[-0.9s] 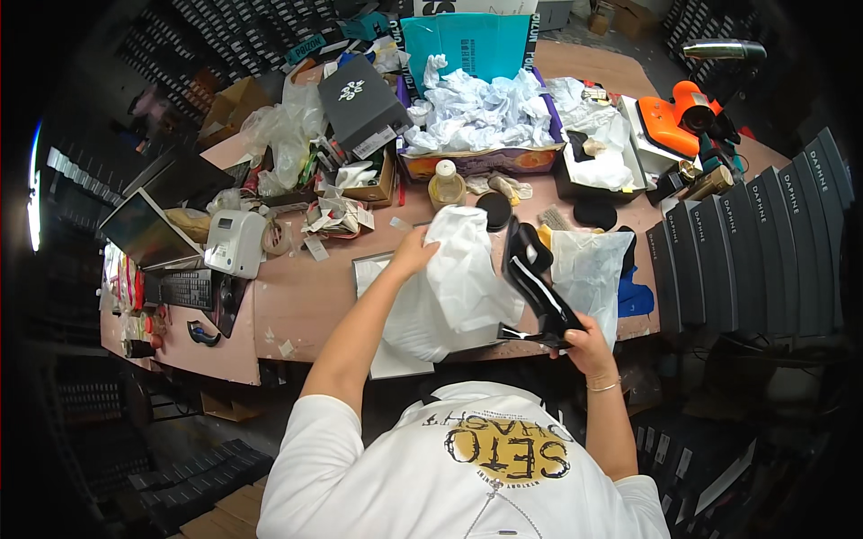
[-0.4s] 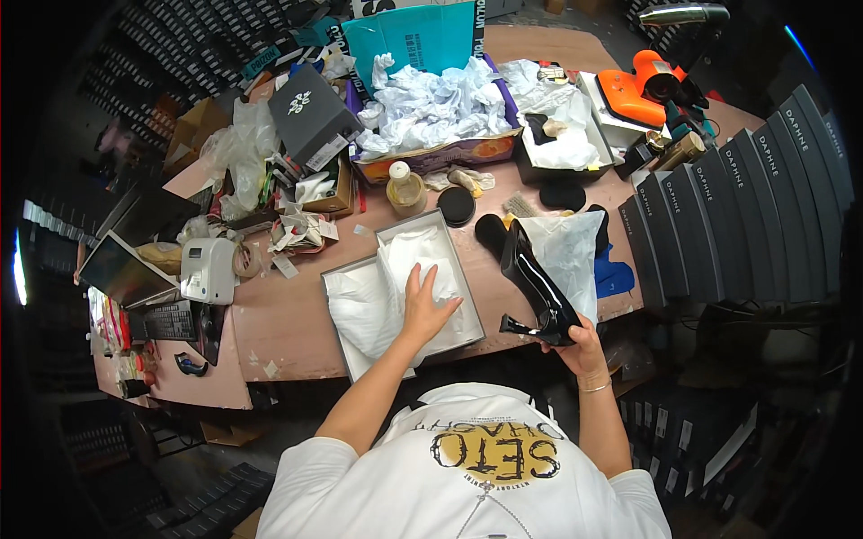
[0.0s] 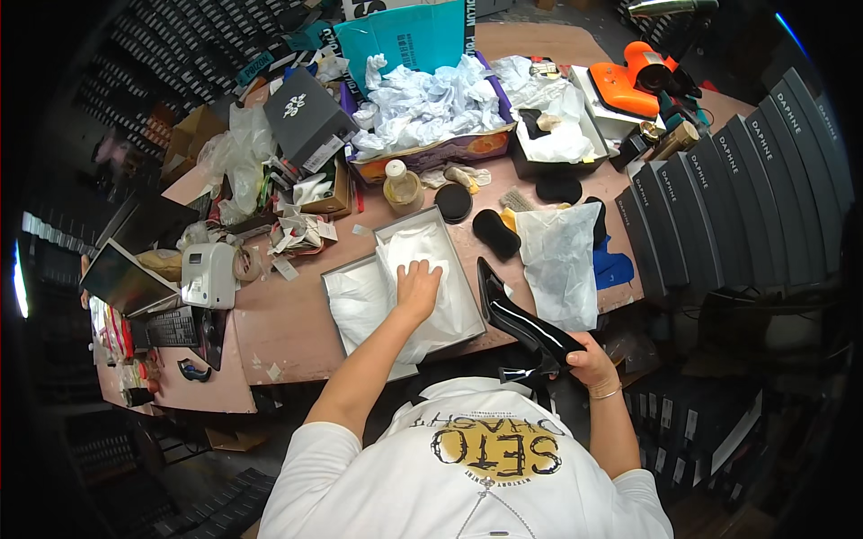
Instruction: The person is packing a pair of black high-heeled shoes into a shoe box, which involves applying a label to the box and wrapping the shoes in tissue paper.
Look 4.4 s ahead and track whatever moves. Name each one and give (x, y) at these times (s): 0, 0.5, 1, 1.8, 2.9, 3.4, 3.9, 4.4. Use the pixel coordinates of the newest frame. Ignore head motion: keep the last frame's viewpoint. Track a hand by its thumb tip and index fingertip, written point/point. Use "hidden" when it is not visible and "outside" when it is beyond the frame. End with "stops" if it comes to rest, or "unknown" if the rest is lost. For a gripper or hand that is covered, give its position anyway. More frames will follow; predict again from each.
black high-heeled shoe: (526, 325) (482, 309) (481, 292) (492, 293) hidden hidden hidden hidden
white translucent shoe bag: (421, 267) (428, 269) (418, 268) (432, 254) (483, 270) (499, 245) (531, 298) (531, 274)
white foam wrapping sheet: (371, 309) (371, 309) (371, 309) (371, 309) (371, 309) (371, 309) (389, 300) (415, 283)
left hand: (429, 284)/(434, 270) (399, 288)/(398, 276) (399, 265)/(402, 256) (442, 277)/(445, 258) (461, 349)/(450, 315) (469, 328)/(452, 287) (421, 282)/(417, 274) (441, 325)/(431, 294)
right hand: (571, 358)/(544, 346) (498, 332)/(486, 316) (539, 295)/(509, 295) (535, 293)/(506, 290) (481, 309)/(489, 282) (505, 291)/(505, 270) (543, 309)/(525, 293) (543, 281)/(530, 270)

